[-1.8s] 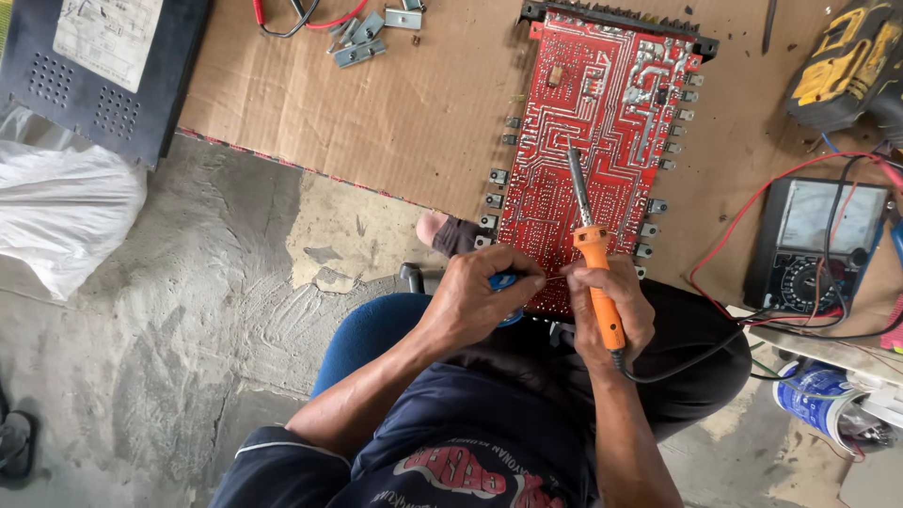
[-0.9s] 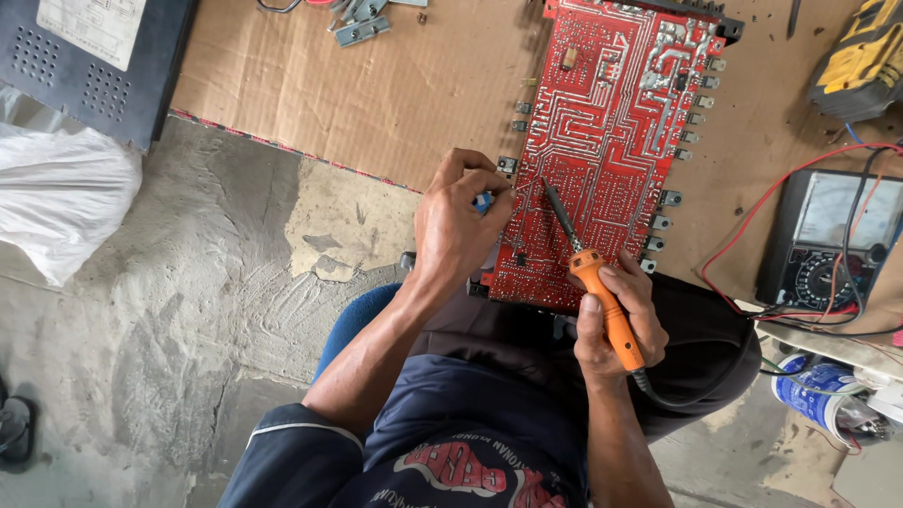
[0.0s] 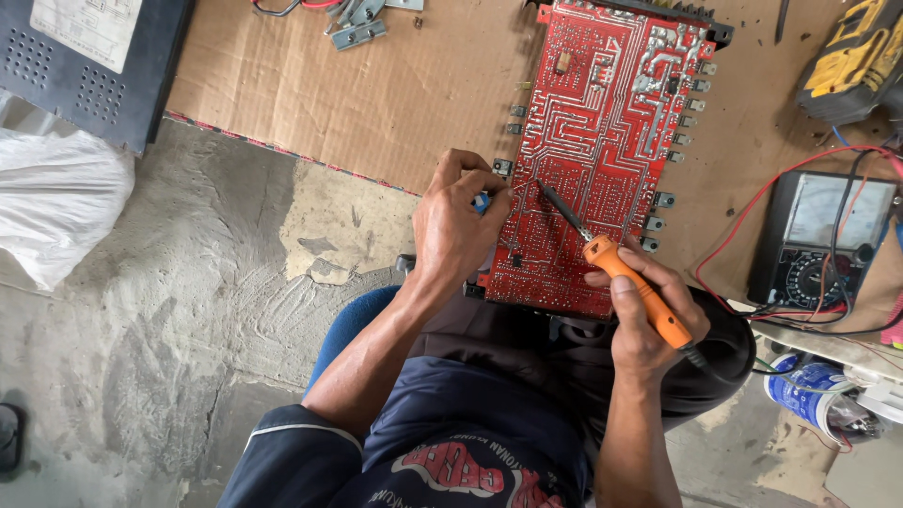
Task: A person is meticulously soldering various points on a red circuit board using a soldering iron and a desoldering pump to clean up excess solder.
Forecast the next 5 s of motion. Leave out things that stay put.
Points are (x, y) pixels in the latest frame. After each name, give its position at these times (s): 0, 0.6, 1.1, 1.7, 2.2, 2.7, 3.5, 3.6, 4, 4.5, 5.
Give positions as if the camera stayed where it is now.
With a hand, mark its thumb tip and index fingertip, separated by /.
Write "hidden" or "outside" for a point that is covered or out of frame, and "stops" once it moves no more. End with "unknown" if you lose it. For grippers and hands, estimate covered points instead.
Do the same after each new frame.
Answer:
orange soldering iron: (604, 254) (613, 248) (618, 252) (614, 246) (638, 218) (640, 212) (660, 251) (669, 244) (744, 192) (739, 189) (732, 238)
blue spool of solder wire: (481, 205) (483, 204) (481, 204) (482, 204) (484, 202) (486, 202) (547, 313) (545, 309) (467, 184) (488, 175) (485, 222)
red circuit board: (593, 155) (593, 155) (593, 155) (593, 155) (593, 155) (593, 155) (593, 155) (593, 155) (598, 161) (592, 164) (596, 200)
left hand: (511, 195)/(505, 194) (511, 194)/(506, 193) (511, 195)/(505, 194) (510, 196)/(505, 195) (509, 192)/(507, 191) (509, 192)/(507, 193) (583, 301)/(601, 288) (582, 296)/(598, 286) (500, 163)/(500, 145) (523, 172)/(523, 153) (521, 212)/(527, 189)
right hand: (615, 279)/(621, 255) (629, 269)/(634, 248) (634, 276)/(642, 256) (633, 270)/(635, 246) (666, 233)/(654, 209) (670, 225)/(657, 204) (624, 277)/(642, 271) (630, 268)/(655, 261) (669, 217)/(719, 198) (657, 215)/(714, 195) (649, 252)/(705, 242)

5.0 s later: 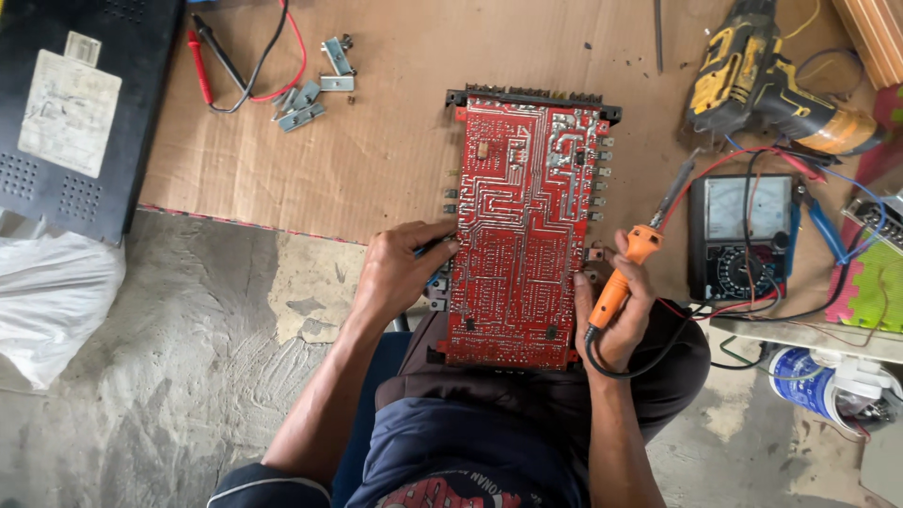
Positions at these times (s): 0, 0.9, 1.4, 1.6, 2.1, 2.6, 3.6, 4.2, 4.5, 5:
orange soldering iron: (642, 246) (633, 249) (631, 247) (630, 248) (630, 247) (646, 230) (603, 321) (677, 328) (689, 356) (658, 318)
blue spool of solder wire: (426, 262) (429, 262) (428, 261) (429, 262) (428, 264) (429, 265) (524, 381) (530, 403) (481, 352) (508, 285)
red circuit board: (523, 229) (519, 228) (519, 228) (519, 229) (519, 227) (522, 227) (520, 197) stops
left hand: (456, 249)/(459, 228) (463, 249)/(462, 228) (463, 248)/(462, 227) (466, 249)/(465, 228) (461, 250)/(462, 230) (466, 245)/(466, 226) (553, 364)/(559, 354) (562, 389)/(566, 385) (508, 335)/(514, 323) (531, 275)/(531, 267)
right hand: (577, 268)/(619, 252) (578, 272)/(607, 256) (579, 271)/(607, 255) (578, 271)/(608, 253) (577, 272)/(606, 254) (590, 262)/(624, 243) (577, 352)/(588, 346) (670, 358)/(657, 340) (696, 382)/(713, 358) (662, 334)/(682, 322)

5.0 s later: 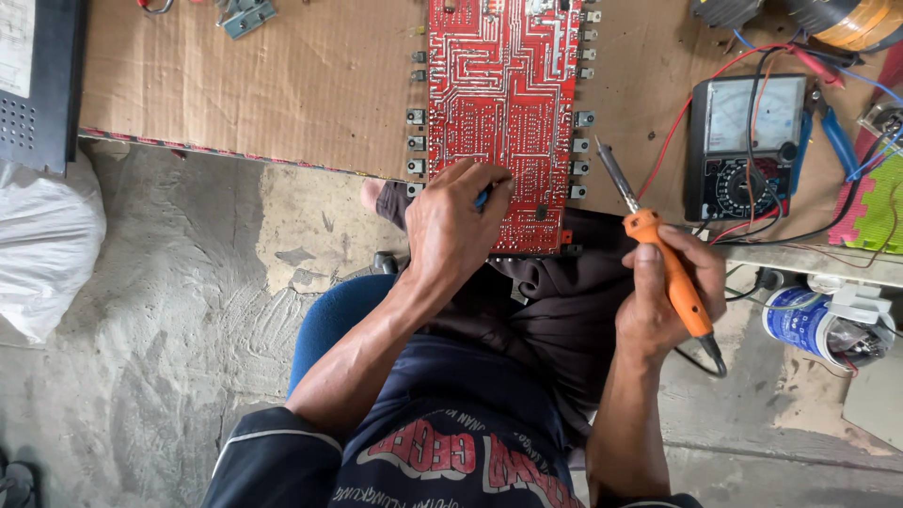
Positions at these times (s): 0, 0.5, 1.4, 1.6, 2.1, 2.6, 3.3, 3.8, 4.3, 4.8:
orange soldering iron: (645, 230) (641, 204) (620, 198) (616, 199) (609, 204) (609, 203) (623, 180) (617, 174) stops
blue spool of solder wire: (483, 199) (500, 169) (504, 169) (504, 169) (504, 169) (503, 167) (495, 147) (501, 138) stops
left hand: (507, 186)/(507, 178) (524, 150)/(528, 141) (525, 153)/(529, 145) (525, 152)/(529, 144) (525, 153)/(528, 144) (524, 151)/(528, 143) (521, 124)/(523, 116) stops
right hand: (648, 246)/(671, 233) (655, 211)/(672, 211) (627, 204)/(642, 196) (620, 206)/(636, 200) (607, 210)/(622, 207) (609, 213)/(623, 209) (631, 194)/(647, 186) (629, 187)/(644, 176) (633, 182)/(646, 175) (630, 178)/(644, 172)

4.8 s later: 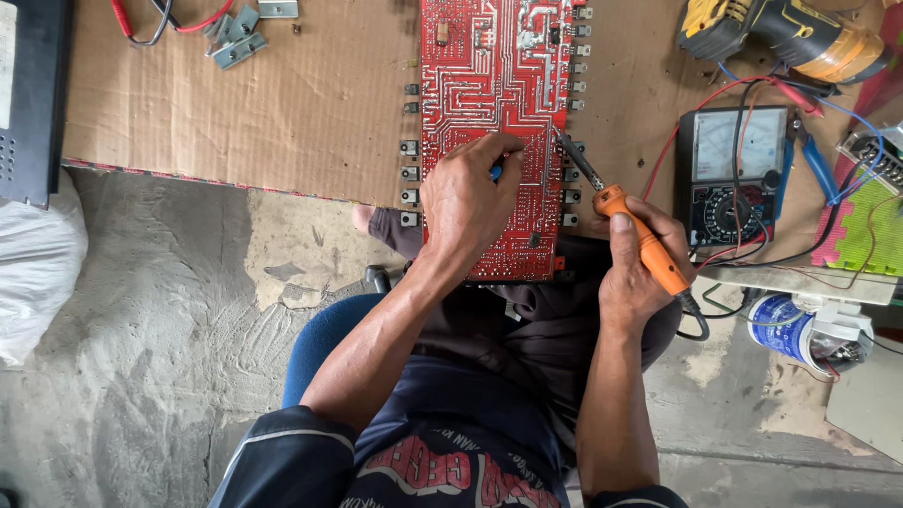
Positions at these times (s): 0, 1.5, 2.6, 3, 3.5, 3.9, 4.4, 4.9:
orange soldering iron: (614, 205) (614, 205) (589, 268) (578, 249) (586, 265) (569, 260) stops
blue spool of solder wire: (495, 172) (494, 171) (478, 323) (423, 283) (418, 256) (438, 243) stops
left hand: (517, 157)/(521, 149) (516, 156)/(520, 146) (509, 305)/(513, 290) (446, 262)/(447, 255) (441, 237)/(438, 231) (459, 224)/(457, 218) stops
right hand: (622, 212)/(635, 206) (621, 216)/(631, 207) (563, 288)/(574, 278) (533, 276)/(564, 260) (597, 282)/(607, 268) (575, 271)/(583, 260) (568, 268)/(579, 258) (565, 269)/(577, 259)

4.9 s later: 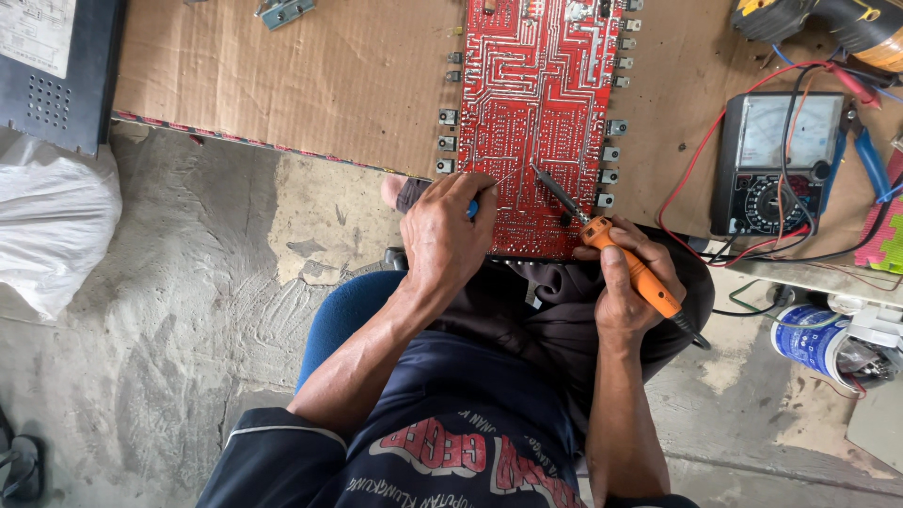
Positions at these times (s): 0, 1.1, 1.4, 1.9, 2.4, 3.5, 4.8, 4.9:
orange soldering iron: (598, 236) (602, 236) (600, 236) (591, 257) (613, 265) (596, 291) (589, 286) (590, 286)
blue spool of solder wire: (471, 210) (470, 210) (469, 210) (496, 306) (480, 308) (450, 271) (463, 258) (463, 258)
left hand: (493, 192)/(492, 186) (491, 192)/(490, 186) (492, 191)/(491, 185) (531, 292)/(536, 278) (511, 291)/(513, 281) (477, 250)/(469, 248) (488, 240)/(481, 240) (489, 241)/(483, 240)
right hand: (598, 245)/(611, 237) (603, 245)/(614, 238) (601, 245)/(612, 241) (565, 279)/(588, 261) (596, 290)/(616, 274) (602, 306)/(613, 291) stops

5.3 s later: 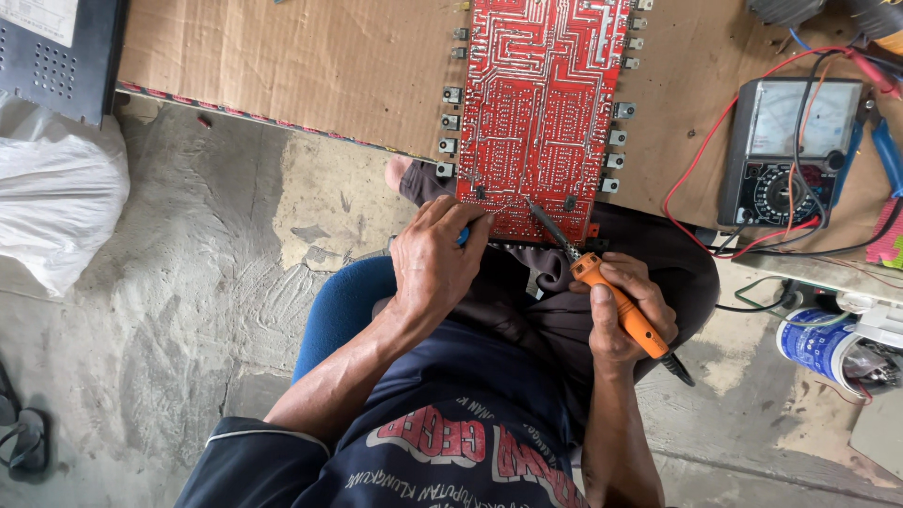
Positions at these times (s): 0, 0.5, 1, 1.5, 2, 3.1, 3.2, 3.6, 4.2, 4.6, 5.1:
orange soldering iron: (590, 271) (589, 272) (609, 268) (609, 278) (583, 277) (587, 277) (611, 279) (595, 272) (637, 240) (622, 225) (609, 210)
blue spool of solder wire: (463, 236) (464, 235) (455, 256) (467, 268) (459, 235) (463, 232) (457, 243) (499, 313) (453, 318) (436, 301) (429, 274)
red circuit board: (538, 92) (538, 92) (538, 92) (538, 92) (538, 92) (538, 92) (538, 92) (538, 92) (538, 92) (541, 94) (536, 72)
left hand: (490, 216)/(483, 216) (491, 216)/(483, 216) (486, 234)/(482, 233) (499, 251)/(496, 246) (487, 217)/(477, 217) (492, 215)/(483, 213) (490, 225)/(483, 221) (536, 296)/(539, 293) (484, 288)/(483, 269) (438, 243)/(437, 241) (427, 217)/(426, 218)
right hand: (598, 283)/(607, 271) (596, 284)/(606, 270) (613, 288)/(625, 268) (603, 296)/(621, 280) (584, 290)/(594, 276) (586, 291)/(595, 276) (608, 299)/(618, 280) (572, 293)/(599, 282) (582, 263)/(620, 245) (565, 251)/(609, 230) (549, 235)/(596, 211)

